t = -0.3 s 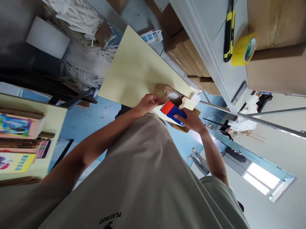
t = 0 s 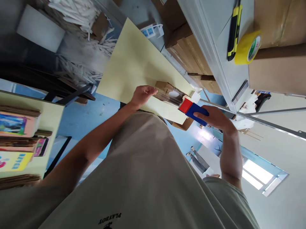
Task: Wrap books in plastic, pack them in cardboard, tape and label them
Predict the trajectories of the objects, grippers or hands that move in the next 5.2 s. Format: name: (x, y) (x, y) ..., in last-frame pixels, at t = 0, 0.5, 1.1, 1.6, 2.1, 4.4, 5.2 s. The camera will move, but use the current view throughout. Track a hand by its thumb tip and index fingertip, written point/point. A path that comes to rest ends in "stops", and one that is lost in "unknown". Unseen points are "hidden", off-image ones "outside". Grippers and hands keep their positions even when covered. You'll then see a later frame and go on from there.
blue and orange tape dispenser: (194, 111) (186, 103) (183, 104) (178, 100) (179, 100) (195, 110) (211, 103)
small cardboard parcel: (169, 94) (169, 94) (169, 94) (171, 95) (172, 97) (174, 100) (174, 100)
left hand: (162, 89)/(156, 94) (162, 87)/(158, 91) (161, 90)/(156, 83) (173, 103)/(173, 87) (170, 95)/(169, 90) (164, 91)/(161, 97) (163, 91)/(161, 96)
right hand: (189, 112)/(198, 117) (183, 103)/(192, 108) (180, 104)/(188, 107) (175, 103)/(184, 104) (176, 102)/(185, 103) (195, 111)/(196, 111) unknown

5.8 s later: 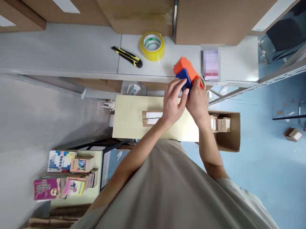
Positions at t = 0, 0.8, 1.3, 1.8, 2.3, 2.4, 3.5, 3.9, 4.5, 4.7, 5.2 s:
blue and orange tape dispenser: (187, 74) (185, 63) stops
white shipping label: (192, 103) (192, 103) (192, 103) (192, 103) (192, 103) (192, 103) (192, 102) (181, 101) (180, 102) (180, 102) (170, 100)
left hand: (190, 95)/(189, 79) (150, 119)/(147, 119) (147, 118)/(146, 123) (144, 128)/(147, 123) (160, 114)/(163, 109) (167, 112)/(169, 107) unknown
right hand: (181, 90)/(186, 84) (165, 117)/(169, 116) (167, 114)/(168, 120) (169, 125)/(168, 122) (196, 111)/(196, 112) (198, 110)/(198, 110) (199, 103)/(196, 105) (185, 95)/(185, 103) stops

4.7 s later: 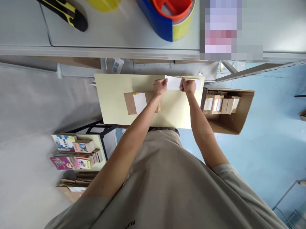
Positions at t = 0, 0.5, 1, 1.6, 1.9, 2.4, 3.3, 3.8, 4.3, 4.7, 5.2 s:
white shipping label: (174, 83) (155, 87) (134, 118) (97, 130) (91, 132) (96, 130) (110, 133) (107, 126) (116, 123) (118, 120) (123, 122)
label backing paper: hidden hidden hidden hidden hidden hidden (111, 132) (62, 104) hidden hidden hidden
left hand: (167, 78)/(163, 86) (150, 83)/(147, 91) (131, 119)/(132, 112) (93, 136)/(97, 135) (87, 139)/(91, 137) (89, 140)/(95, 137) (112, 132)/(112, 132) (68, 103)/(66, 107) (81, 89)/(88, 94) (110, 123)/(118, 117) (117, 121)/(123, 120)
right hand: (181, 76)/(182, 86) (183, 76)/(182, 86) (138, 112)/(147, 113) (100, 127)/(119, 120) (94, 128)/(115, 121) (102, 124)/(120, 117) (111, 133)/(118, 134) (109, 128)/(123, 127) (121, 125)/(129, 125) (121, 128)/(119, 126) (134, 137)/(139, 132)

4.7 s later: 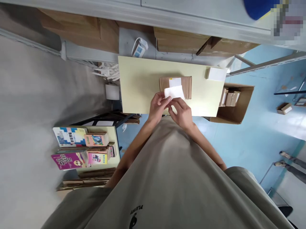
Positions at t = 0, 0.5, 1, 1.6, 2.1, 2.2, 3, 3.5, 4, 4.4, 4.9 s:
white shipping label: (175, 95) (184, 99) (192, 101) (184, 87) (180, 88) (180, 88) (179, 89) (179, 88) (177, 84) stops
left hand: (170, 96)/(167, 95) (170, 97)/(167, 99) (175, 97)/(173, 101) (173, 83)/(170, 85) (169, 87)/(169, 88) (169, 88)/(169, 88) (168, 88)/(168, 89) (171, 88)/(168, 85) (175, 86)/(172, 76) (173, 89)/(171, 78) (171, 102)/(173, 91)
right hand: (169, 106)/(165, 105) (179, 116)/(181, 112) (185, 100)/(186, 103) (178, 83)/(181, 84) (176, 87)/(181, 88) (176, 87)/(181, 88) (178, 88)/(180, 89) (176, 86)/(178, 85) (174, 86)/(172, 77) (173, 90)/(171, 81) (173, 87)/(171, 77)

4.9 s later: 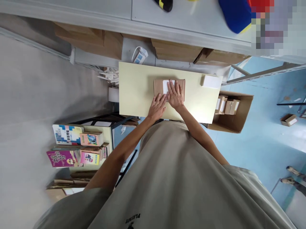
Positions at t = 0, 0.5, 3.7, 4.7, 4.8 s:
left hand: (166, 107)/(168, 96) (156, 110)/(156, 100) (213, 128)/(207, 126) (82, 176)/(89, 171) (73, 179)/(81, 173)
right hand: (167, 93)/(167, 83) (181, 106)/(188, 97) (231, 118)/(223, 116) (76, 155)/(89, 145) (62, 160)/(77, 150)

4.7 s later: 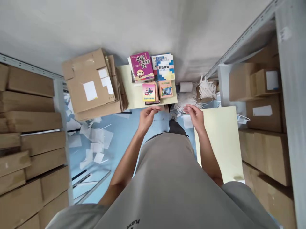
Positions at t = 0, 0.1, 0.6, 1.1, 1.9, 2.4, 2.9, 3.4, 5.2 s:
purple book: (142, 66) (142, 66) (142, 66) (139, 65) (104, 47) (120, 51) (116, 43) (118, 22) (118, 22)
blue and white checkered book: (164, 67) (164, 67) (164, 67) (164, 67) (164, 67) (164, 67) (165, 67) (166, 65) (143, 65)
white and pink book: hidden hidden hidden hidden hidden hidden hidden (153, 61) (167, 68)
left hand: (159, 109)/(160, 110) (156, 101)/(157, 104) (142, 83)/(143, 87) (138, 81)/(138, 80) (115, 71)/(118, 71) (136, 80)/(137, 75) (137, 77)/(137, 73) (158, 74)/(158, 71) (144, 71)/(143, 70)
right hand: (188, 107)/(185, 106) (183, 96)/(179, 97) (158, 79)/(158, 84) (147, 74)/(152, 76) (122, 65)/(133, 69) (142, 69)/(151, 73) (156, 73)/(161, 75) unknown

